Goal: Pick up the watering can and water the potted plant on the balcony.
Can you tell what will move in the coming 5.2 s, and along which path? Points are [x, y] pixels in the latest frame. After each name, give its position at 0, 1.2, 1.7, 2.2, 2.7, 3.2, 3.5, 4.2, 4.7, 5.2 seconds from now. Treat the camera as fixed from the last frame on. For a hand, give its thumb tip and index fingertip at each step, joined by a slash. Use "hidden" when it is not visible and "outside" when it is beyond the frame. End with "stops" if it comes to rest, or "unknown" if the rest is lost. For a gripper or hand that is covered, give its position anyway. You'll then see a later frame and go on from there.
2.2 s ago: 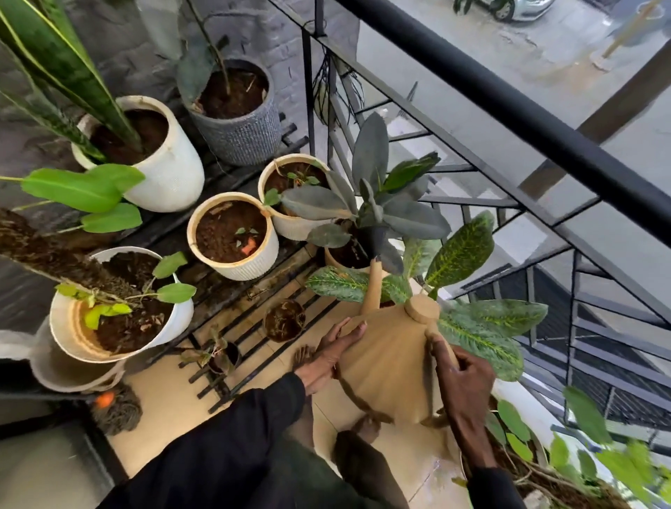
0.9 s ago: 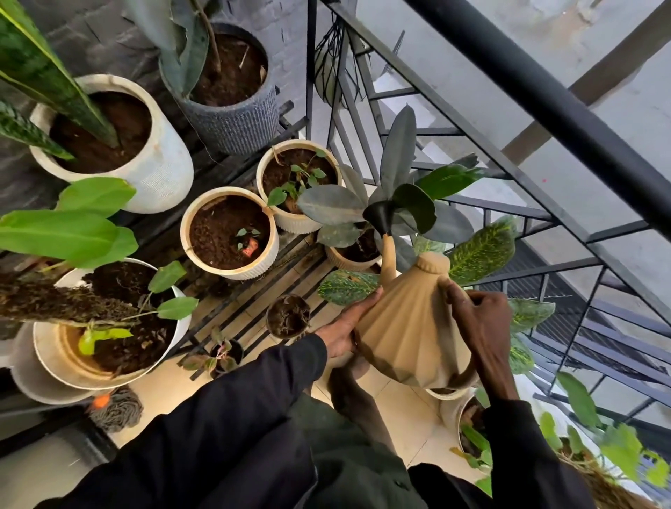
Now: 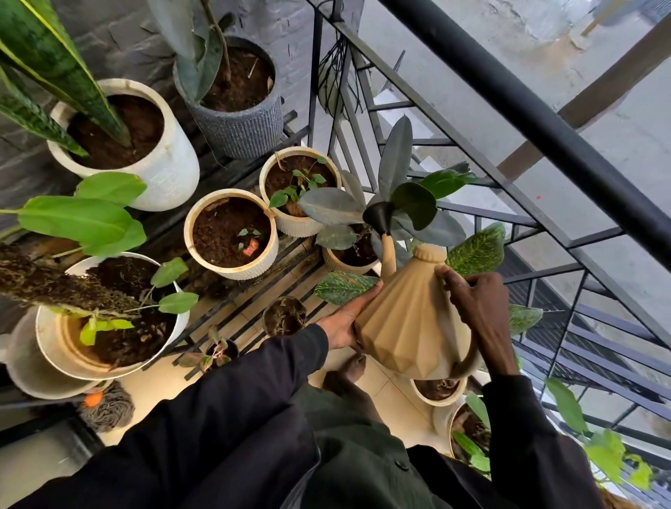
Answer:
tan watering can: [413, 320] [409, 311] [412, 306] [415, 306] [417, 311] [420, 309] [431, 306] [385, 254] [333, 214] [322, 199]
left hand: [386, 283]/[388, 309] [385, 276]/[388, 309] [385, 270]/[388, 304] [388, 269]/[391, 302] [388, 273]/[391, 300] [394, 267]/[388, 273] [403, 264]/[380, 257] [346, 217]/[336, 219] [300, 185]/[312, 201] [282, 178]/[306, 208]
right hand: [441, 265]/[455, 298] [439, 256]/[454, 285] [441, 249]/[458, 276] [448, 250]/[461, 279] [452, 261]/[465, 294] [465, 271]/[475, 312] [483, 274]/[487, 314] [428, 211]/[424, 249] [355, 158]/[378, 189] [330, 133]/[348, 155]

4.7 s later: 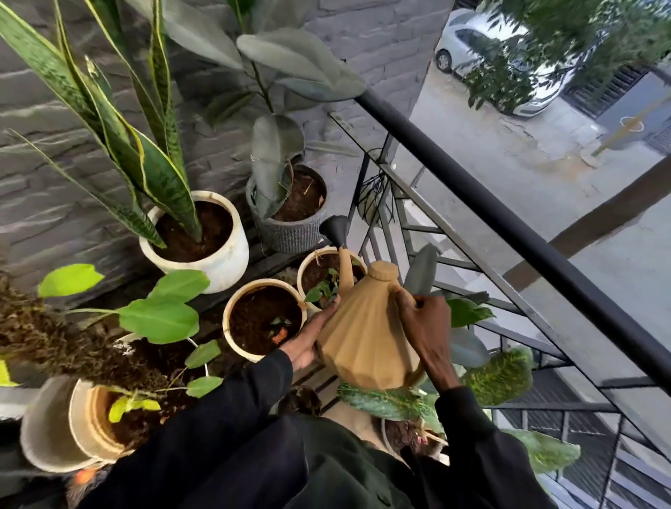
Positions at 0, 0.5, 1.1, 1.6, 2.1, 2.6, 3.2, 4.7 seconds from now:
tan watering can: [369, 331] [360, 314] [359, 310] [362, 309] [367, 309] [370, 312] [375, 313] [369, 309]
left hand: [342, 299]/[349, 310] [326, 290]/[343, 317] [327, 288]/[342, 320] [331, 288]/[346, 317] [334, 288]/[351, 319] [338, 290]/[354, 321] [342, 288]/[354, 312] [335, 282]/[325, 279]
right hand: [394, 288]/[414, 319] [373, 261]/[387, 280] [369, 253]/[381, 265] [370, 251]/[386, 261] [374, 251]/[388, 262] [381, 256]/[394, 270] [392, 263]/[409, 284] [409, 283]/[406, 294]

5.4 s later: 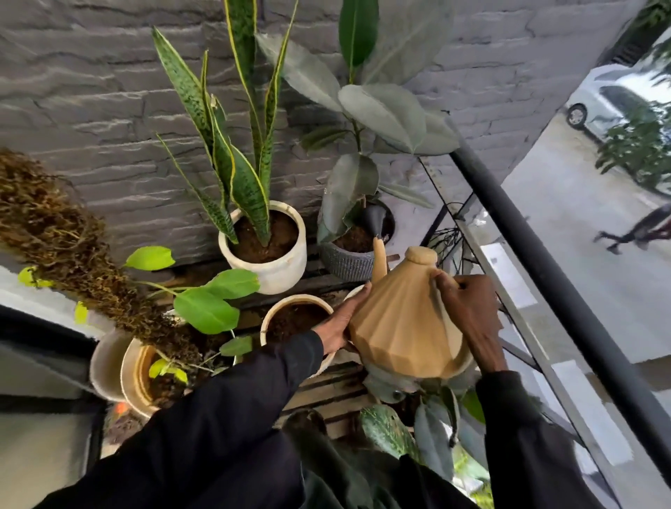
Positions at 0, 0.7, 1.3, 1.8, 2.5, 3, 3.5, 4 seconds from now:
tan watering can: [407, 318] [438, 280] [439, 273] [440, 266] [438, 267] [436, 285] [436, 296] [429, 290]
left hand: [372, 283]/[382, 303] [398, 259]/[404, 284] [401, 258]/[410, 286] [400, 255]/[411, 283] [396, 255]/[412, 283] [397, 265]/[403, 289] [399, 272]/[403, 280] [395, 262]/[379, 266]
right hand: [435, 271]/[448, 303] [444, 223]/[465, 234] [438, 212]/[451, 210] [434, 205]/[449, 200] [433, 208]/[451, 205] [447, 231]/[468, 250] [464, 253]/[473, 284] [469, 253]/[465, 277]

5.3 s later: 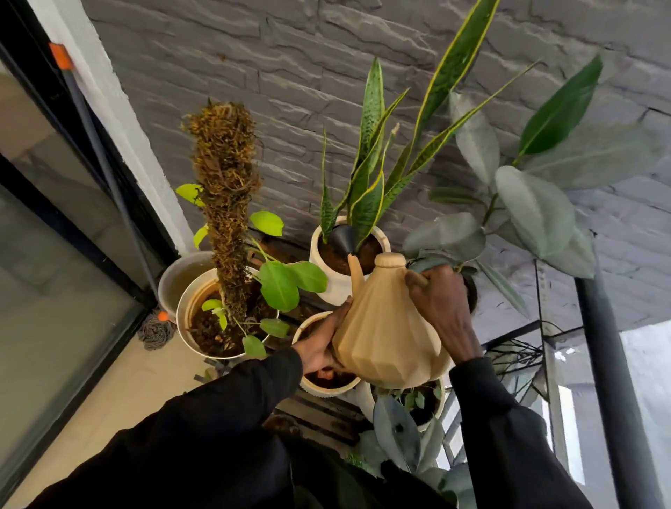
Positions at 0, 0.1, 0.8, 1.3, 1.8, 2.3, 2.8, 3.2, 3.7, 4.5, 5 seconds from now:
tan watering can: [386, 327] [386, 324] [391, 304] [393, 303] [395, 305] [390, 318] [379, 341] [381, 347] [382, 379] [379, 416] [383, 411]
left hand: [352, 298]/[363, 323] [351, 295]/[363, 320] [354, 283]/[365, 310] [357, 281]/[366, 308] [358, 284]/[368, 312] [357, 291]/[364, 314] [356, 308]/[356, 315] [356, 315]/[342, 308] [358, 345]/[341, 333] [347, 388]/[350, 410] [349, 386]/[352, 413]
right hand: [408, 276]/[420, 296] [405, 268]/[419, 285] [401, 243]/[418, 253] [403, 240]/[420, 247] [404, 242]/[421, 250] [411, 265]/[424, 281] [419, 310]/[417, 328] [428, 330]/[422, 334] [436, 363]/[428, 375] [400, 363]/[405, 378] [401, 352]/[412, 364]

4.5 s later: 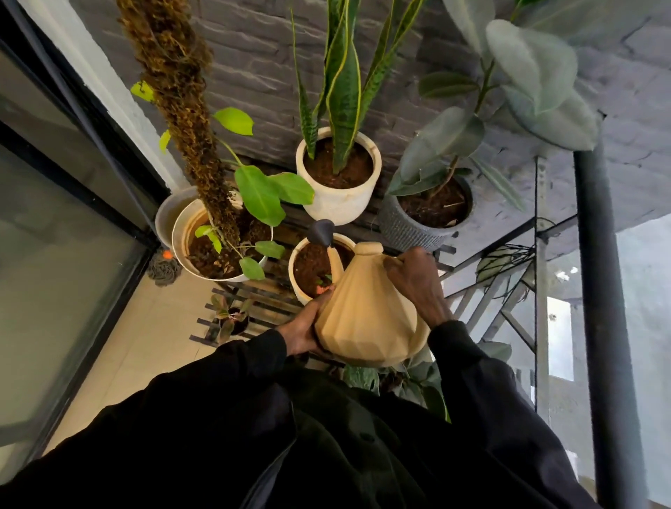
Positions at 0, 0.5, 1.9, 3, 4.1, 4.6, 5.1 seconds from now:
tan watering can: [367, 311] [370, 306] [369, 312] [371, 332] [294, 381] [249, 435] [274, 442]
left hand: [335, 289]/[341, 310] [338, 287]/[343, 312] [335, 294]/[344, 318] [335, 301]/[335, 309] [274, 344]/[272, 334] [231, 396]/[236, 389] [253, 412]/[257, 411]
right hand: [385, 261]/[390, 273] [386, 250]/[396, 258] [380, 258]/[388, 268] [405, 307]/[407, 318] [349, 389]/[339, 415] [289, 424]/[293, 459] [303, 422]/[311, 454]

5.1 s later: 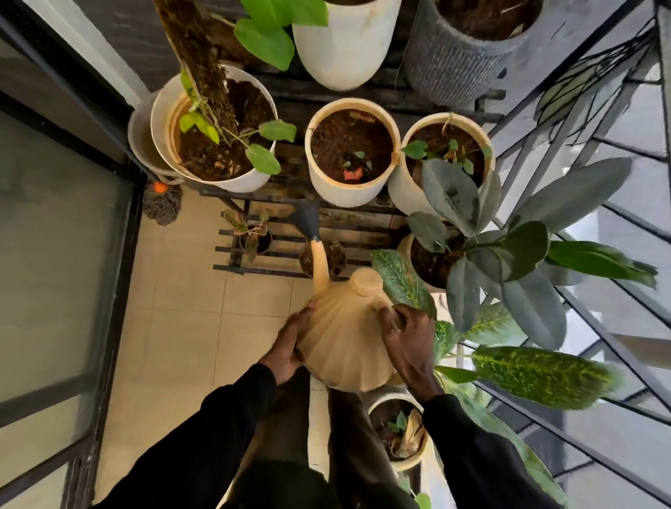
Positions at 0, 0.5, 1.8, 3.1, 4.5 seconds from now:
tan watering can: [348, 332] [355, 326] [348, 335] [355, 347] [270, 315]
left hand: [314, 308]/[315, 310] [324, 298]/[318, 313] [319, 307]/[310, 333] [321, 314]/[315, 325] [242, 298]/[247, 309]
right hand: [382, 302]/[400, 333] [376, 293]/[388, 314] [362, 289]/[374, 304] [381, 318]/[395, 345] [281, 286]/[286, 296]

